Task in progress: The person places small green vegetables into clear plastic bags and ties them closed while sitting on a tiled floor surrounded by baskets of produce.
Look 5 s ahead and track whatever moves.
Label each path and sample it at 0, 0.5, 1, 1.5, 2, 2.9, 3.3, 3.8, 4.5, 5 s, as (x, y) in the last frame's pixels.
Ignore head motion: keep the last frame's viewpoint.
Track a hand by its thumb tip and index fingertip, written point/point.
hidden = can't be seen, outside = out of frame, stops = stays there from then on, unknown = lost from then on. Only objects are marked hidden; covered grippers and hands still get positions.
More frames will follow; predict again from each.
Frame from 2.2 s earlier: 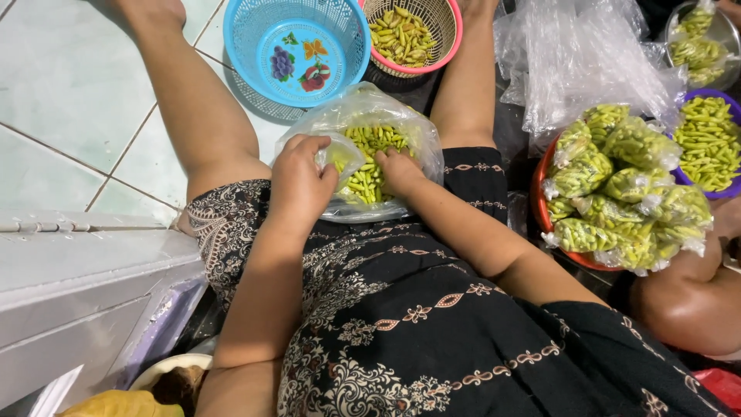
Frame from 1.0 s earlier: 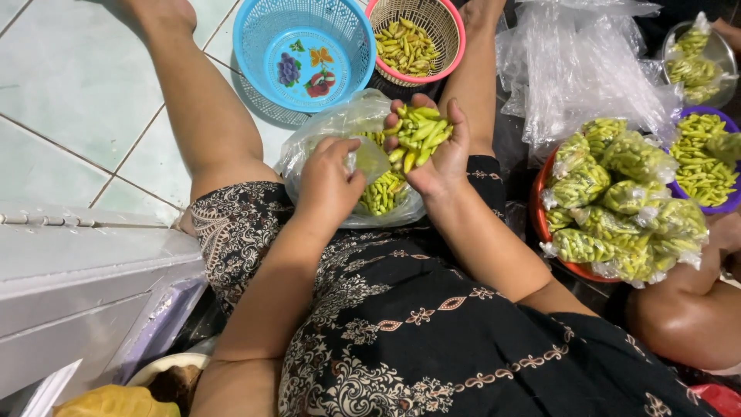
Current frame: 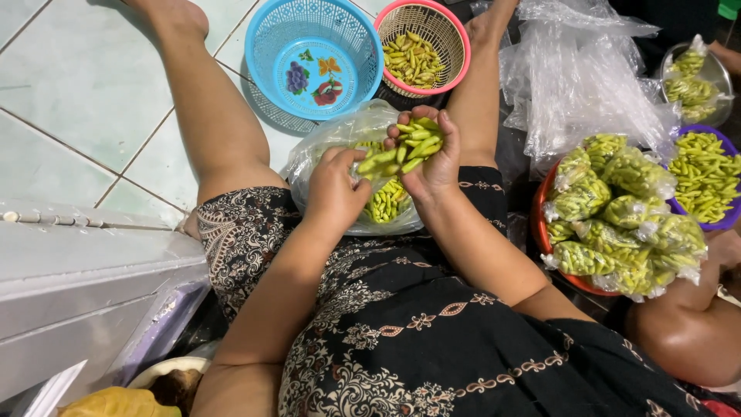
handful of small green chilies: (410, 145) (400, 143) (399, 140) (384, 143) (384, 146) (380, 148) (378, 147) (369, 145) (368, 146) (352, 172)
left hand: (364, 184)/(364, 156) (356, 180)/(357, 152) (350, 178)/(350, 150) stops
right hand: (446, 114)/(420, 112) (429, 112)/(403, 114) (427, 109)/(402, 111) (422, 107)/(392, 112) (413, 114)/(387, 119) (412, 115)/(386, 119) (414, 113)/(387, 119) (394, 104)/(371, 110) (394, 114)/(369, 119) (386, 127)/(373, 122)

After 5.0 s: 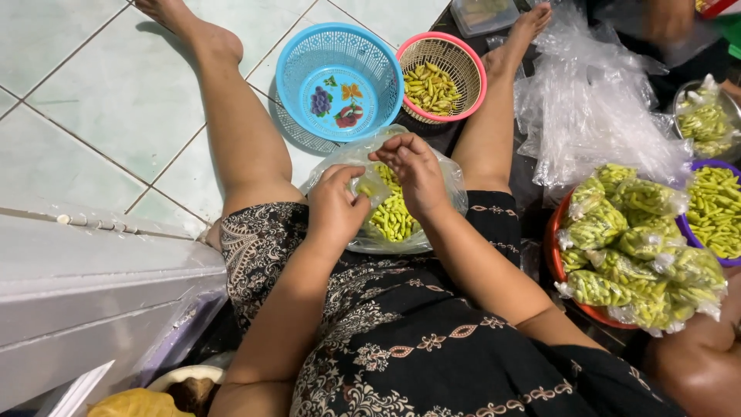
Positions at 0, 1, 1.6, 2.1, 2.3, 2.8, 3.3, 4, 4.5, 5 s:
small clear plastic bag: (369, 188) (374, 181) (377, 177) (376, 172) (375, 179) (374, 181) (363, 190) (382, 193) (391, 208) (403, 215)
handful of small green chilies: (367, 191) (372, 192) (376, 177) (375, 174) (374, 184) (370, 190) (359, 207) (375, 218) (389, 217) (391, 221)
left hand: (360, 197)/(363, 172) (355, 181)/(359, 171) (357, 182)/(362, 167) (357, 181)/(363, 153) (351, 180)/(353, 156) (355, 168)/(351, 167) (348, 159)/(337, 160) (376, 152)/(354, 143) (420, 233)/(397, 171) (412, 224)/(409, 204)
right hand: (401, 149)/(388, 144) (388, 178)/(390, 168) (396, 173)/(398, 159) (388, 174)/(390, 169) (391, 173)/(395, 169) (394, 190)/(395, 173) (414, 190)/(414, 187) (406, 176)/(381, 169) (399, 205)/(385, 189) (406, 256)/(386, 255)

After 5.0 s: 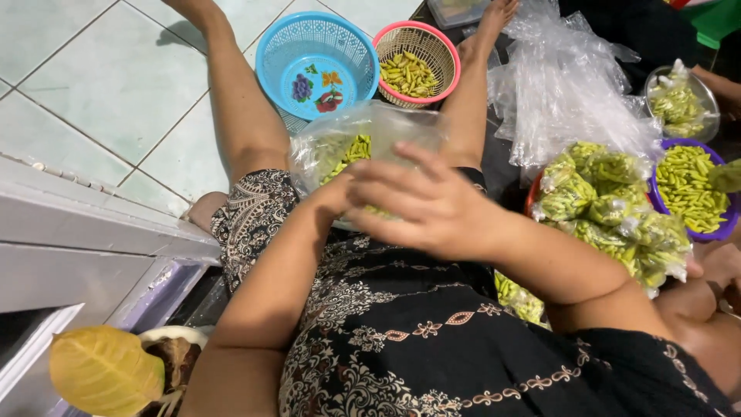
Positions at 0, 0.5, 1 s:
small clear plastic bag: (382, 185) (383, 177) (387, 157)
handful of small green chilies: (369, 183) (372, 188) (380, 169)
left hand: (391, 192)/(388, 176) (393, 195)/(384, 183) (397, 143)/(391, 137)
right hand: (379, 198)/(359, 193) (438, 146)/(442, 149) (476, 113)/(485, 117)

